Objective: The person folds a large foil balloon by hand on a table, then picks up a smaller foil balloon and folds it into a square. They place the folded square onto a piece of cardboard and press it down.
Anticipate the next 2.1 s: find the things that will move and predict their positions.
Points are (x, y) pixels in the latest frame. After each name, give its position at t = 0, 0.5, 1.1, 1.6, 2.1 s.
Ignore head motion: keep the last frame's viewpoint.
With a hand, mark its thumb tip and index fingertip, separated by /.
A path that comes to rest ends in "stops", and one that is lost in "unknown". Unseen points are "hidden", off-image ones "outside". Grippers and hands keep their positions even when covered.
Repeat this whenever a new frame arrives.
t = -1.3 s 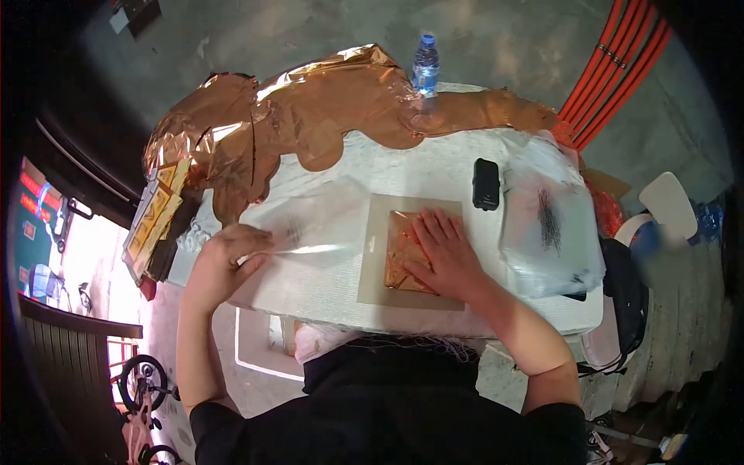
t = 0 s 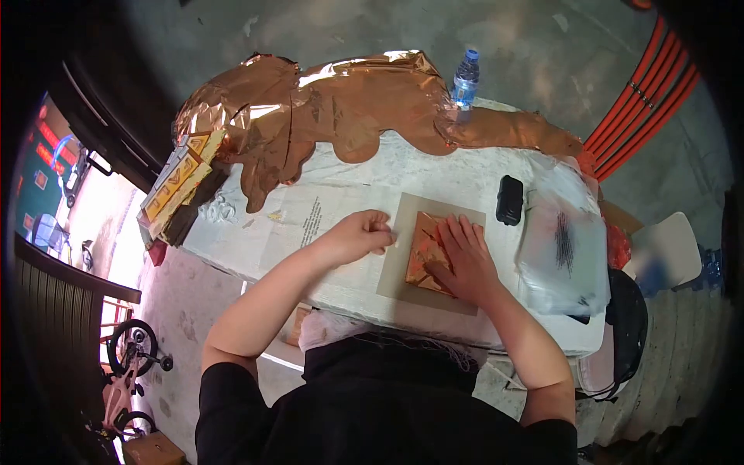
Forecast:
left hand: (393, 239)/(393, 225) (384, 238)/(374, 244) (360, 251)/(356, 226) (354, 248)/(355, 230) (351, 244)/(360, 234)
right hand: (430, 264)/(444, 221) (418, 267)/(427, 221) (411, 267)/(421, 222) stops

